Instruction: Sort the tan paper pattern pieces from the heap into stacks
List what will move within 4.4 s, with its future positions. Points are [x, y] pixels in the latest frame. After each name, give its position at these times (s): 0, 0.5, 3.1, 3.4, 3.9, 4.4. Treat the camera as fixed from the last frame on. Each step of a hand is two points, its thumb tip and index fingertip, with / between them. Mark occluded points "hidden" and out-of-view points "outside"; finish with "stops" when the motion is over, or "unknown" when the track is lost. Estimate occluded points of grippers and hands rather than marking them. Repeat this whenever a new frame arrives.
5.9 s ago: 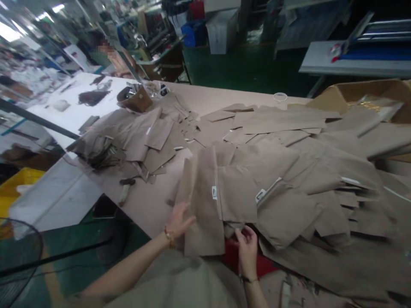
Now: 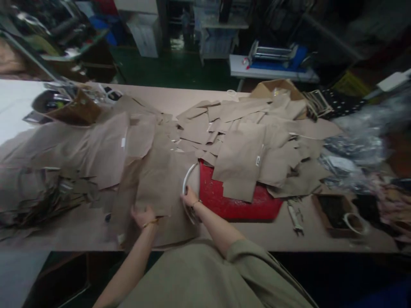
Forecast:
tan pattern piece with pocket and white label: [243, 160] [256, 157] hidden hidden hidden hidden
tan pattern piece with pocket and white label: hidden hidden [250, 199] [164, 203] [132, 202] [116, 203]
left hand: [151, 203]/[135, 199] [231, 160]/[222, 154] [237, 175]/[235, 174] [133, 187]/[133, 186] [136, 208]/[136, 209] [155, 206]/[155, 207]
right hand: [180, 194]/[184, 186] [263, 177]/[269, 175] unknown

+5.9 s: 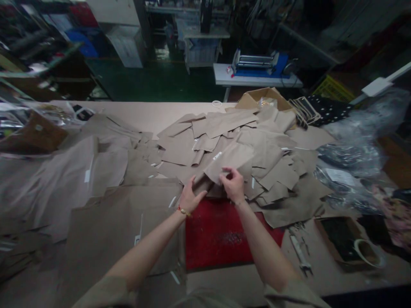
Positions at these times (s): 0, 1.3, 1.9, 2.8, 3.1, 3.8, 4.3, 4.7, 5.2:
tan pattern piece with pocket and white label: [230, 161] outside [84, 286] hidden hidden hidden hidden hidden hidden
tan pattern piece with pocket and white label: hidden [156, 195] [184, 165] [120, 239] [114, 247] [114, 247] [114, 247] [114, 247] hidden
tan pattern piece with pocket and white label: hidden hidden hidden [156, 175] [156, 175] [176, 149] [170, 156] [134, 231] [99, 258]
left hand: [206, 194]/[200, 179] outside/[30, 300] [166, 222]/[169, 208] outside outside [164, 188]/[166, 181] [150, 175]/[161, 163] [92, 278]/[103, 250] outside

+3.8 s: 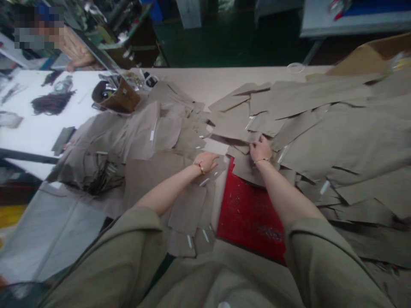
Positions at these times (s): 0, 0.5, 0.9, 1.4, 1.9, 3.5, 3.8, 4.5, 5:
tan pattern piece with pocket and white label: [234, 127] [236, 132] [185, 195] [157, 203] [167, 203] [167, 203] hidden hidden hidden
tan pattern piece with pocket and white label: hidden hidden [231, 120] [231, 120] [231, 120] outside [123, 196] [87, 236] [87, 236]
tan pocket pattern piece with curved white strip: hidden hidden hidden hidden hidden hidden hidden [120, 253] [39, 244]
left hand: [215, 165]/[218, 159] [211, 149]/[225, 139] [160, 222]/[168, 205] [122, 220]/[111, 214] unknown
right hand: [250, 146]/[251, 145] [229, 184]/[227, 182] [175, 241]/[174, 242] unknown

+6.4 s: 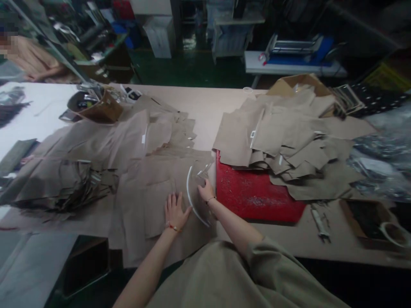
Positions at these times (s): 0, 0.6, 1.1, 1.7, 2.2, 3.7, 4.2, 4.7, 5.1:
tan pocket pattern piece with curved white strip: [164, 208] [155, 197] stops
tan pattern piece with zipper and white label: [245, 139] [251, 137] [247, 136] [237, 175] [237, 175] [237, 175] [237, 175] [242, 173] [236, 172]
white tape roll: [394, 234] [394, 234] [394, 234] [394, 234] [395, 234] [298, 212] [299, 226] [381, 226] [381, 226]
left hand: [188, 205]/[177, 192] [231, 153]/[227, 149] [229, 139]/[226, 135] [218, 201]/[218, 196] [285, 225]/[282, 221] [405, 233]/[394, 231] outside [269, 169]/[266, 171] [255, 167]/[255, 167]
right hand: [201, 184]/[203, 178] [249, 163]/[245, 150] [278, 136]/[271, 134] [286, 220]/[285, 209] outside [405, 234]/[388, 226] outside/[390, 229] [393, 210]/[403, 199] [253, 185]/[249, 175]

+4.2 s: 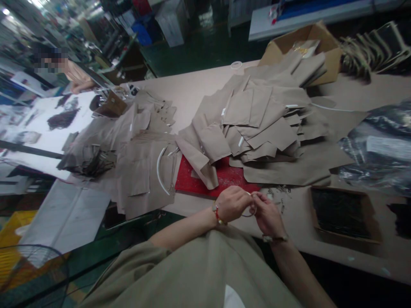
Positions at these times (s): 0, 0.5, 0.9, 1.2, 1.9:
white tape roll: [247, 205] [347, 218] [347, 218] [347, 218] hidden
left hand: [251, 204]/[251, 207] [190, 145]/[190, 147] [184, 143]/[189, 144] [188, 143]/[191, 139] [165, 148]/[153, 145]
right hand: [253, 194]/[250, 195] [280, 182]/[295, 172] [179, 159]/[179, 150] [177, 159]/[179, 151] [175, 160]/[177, 154]

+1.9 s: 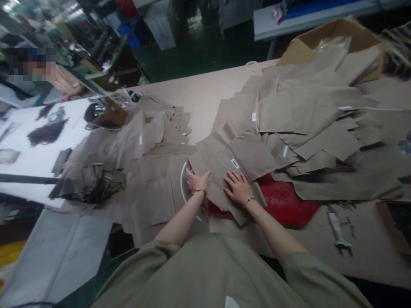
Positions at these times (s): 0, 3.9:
right hand: [225, 189]/[224, 179] [142, 220]/[139, 218]

